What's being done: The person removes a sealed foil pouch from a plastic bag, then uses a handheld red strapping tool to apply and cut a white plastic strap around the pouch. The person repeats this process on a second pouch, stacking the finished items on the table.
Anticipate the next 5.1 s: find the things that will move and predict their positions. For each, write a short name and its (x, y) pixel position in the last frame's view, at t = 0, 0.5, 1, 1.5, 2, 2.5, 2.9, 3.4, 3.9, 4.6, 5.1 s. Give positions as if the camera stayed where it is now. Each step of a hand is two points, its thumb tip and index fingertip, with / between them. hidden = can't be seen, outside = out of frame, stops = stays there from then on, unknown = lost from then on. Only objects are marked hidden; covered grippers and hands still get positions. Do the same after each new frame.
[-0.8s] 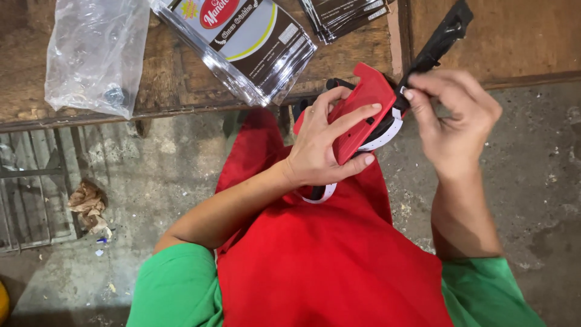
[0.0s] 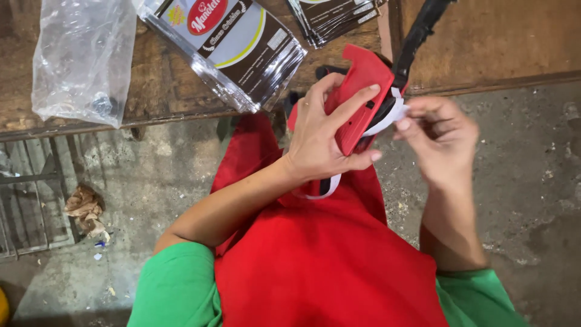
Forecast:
red handheld labeling tool: (363, 98) (392, 77) (442, 69) (451, 63) (443, 26) (445, 42) stops
white paper strip: (381, 125) (355, 154) (361, 146) (395, 118) (404, 141) (425, 122) (331, 116) (250, 89) outside outside outside
clear plastic bag: (83, 59) (83, 59) (83, 59) (83, 59) (83, 59) (83, 59) (83, 59) (83, 59) (187, 67) outside outside
left hand: (376, 157)/(371, 95) (395, 129)/(411, 80) (406, 122)/(463, 84) (422, 114)/(470, 70) (443, 78)/(469, 38) (408, 123)/(419, 105) (312, 73)/(321, 75) (224, 71)/(236, 46) outside outside outside
right hand: (405, 118)/(413, 107) (415, 92)/(425, 82) (451, 96)/(467, 81) (452, 113)/(469, 94) (459, 139)/(474, 125) (453, 146)/(458, 88) (345, 176)/(331, 163) (274, 119)/(267, 112) outside outside outside

